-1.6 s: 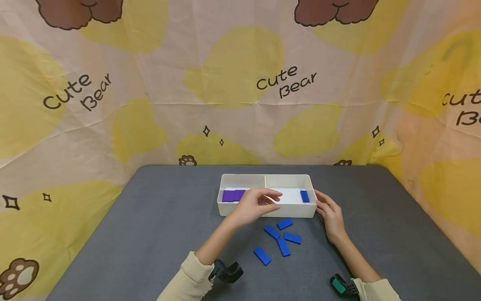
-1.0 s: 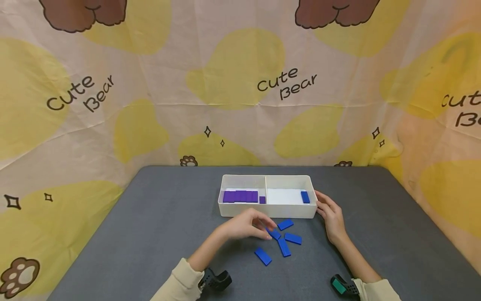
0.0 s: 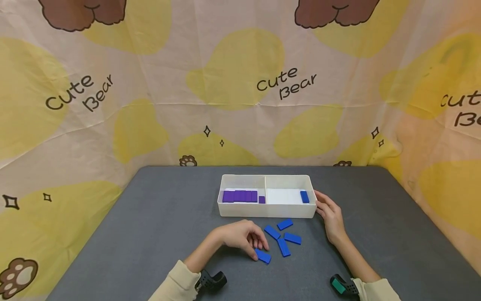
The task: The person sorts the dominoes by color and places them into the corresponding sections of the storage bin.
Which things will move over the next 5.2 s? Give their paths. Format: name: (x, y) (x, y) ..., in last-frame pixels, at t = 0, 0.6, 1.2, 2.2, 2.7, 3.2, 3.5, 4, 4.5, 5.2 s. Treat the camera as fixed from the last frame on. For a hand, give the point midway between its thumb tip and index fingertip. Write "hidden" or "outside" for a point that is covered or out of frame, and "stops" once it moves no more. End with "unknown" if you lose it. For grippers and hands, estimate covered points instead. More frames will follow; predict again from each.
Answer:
blue domino: (263, 256) (264, 252) (257, 248) (263, 235) (266, 227) (271, 220) (274, 216) (279, 206) (284, 198) (290, 191)
left hand: (260, 256) (264, 256) (254, 249) (259, 237) (263, 228) (269, 221) (272, 218) (277, 208) (282, 198) (288, 192)

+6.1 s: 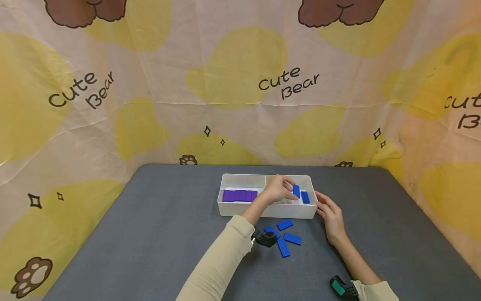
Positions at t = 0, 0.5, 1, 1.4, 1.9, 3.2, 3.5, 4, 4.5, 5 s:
left hand: (294, 193) (294, 194) (294, 197) (294, 198) (294, 197) (294, 192) (294, 190) (291, 193) (288, 205) (279, 219)

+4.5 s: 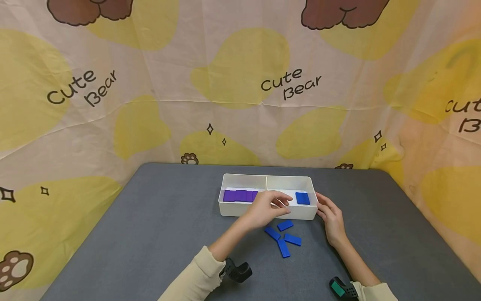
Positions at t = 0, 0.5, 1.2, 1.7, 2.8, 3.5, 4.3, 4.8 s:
blue domino: (272, 233) (272, 233) (274, 235) (273, 237) (273, 236) (274, 226) (279, 210) (284, 195)
left hand: (289, 206) (280, 221) (275, 229) (270, 236) (271, 239) (273, 228) (278, 211) (283, 196)

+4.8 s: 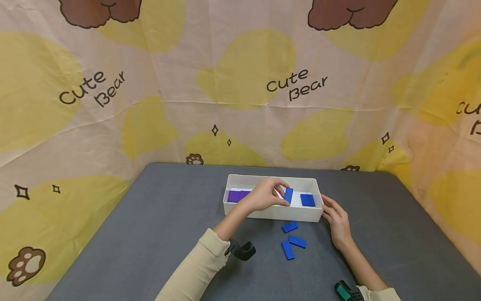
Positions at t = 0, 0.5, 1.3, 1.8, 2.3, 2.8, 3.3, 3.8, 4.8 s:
blue domino: (289, 196) (294, 190) (297, 192) (297, 195) (296, 197) stops
left hand: (288, 197) (293, 191) (296, 194) (296, 197) (294, 200) (294, 200) (296, 200) (296, 197) (296, 201)

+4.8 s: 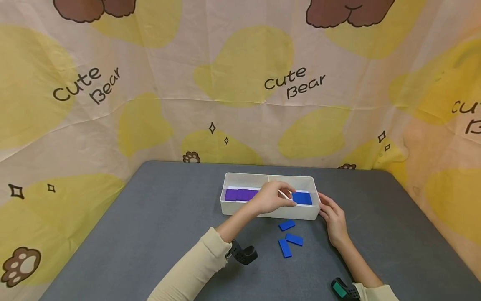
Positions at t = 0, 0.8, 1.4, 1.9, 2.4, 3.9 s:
blue domino: (285, 248) (285, 248) (285, 246) (282, 245) (282, 242) (289, 204)
left hand: (294, 200) (286, 233) (285, 248) (282, 248) (279, 245) (288, 206)

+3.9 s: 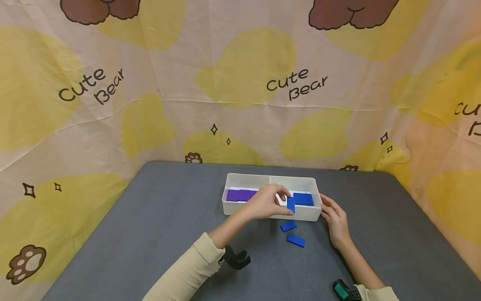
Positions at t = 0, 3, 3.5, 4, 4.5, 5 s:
left hand: (290, 207) (291, 196) (293, 193) (296, 193) (300, 213) (301, 232)

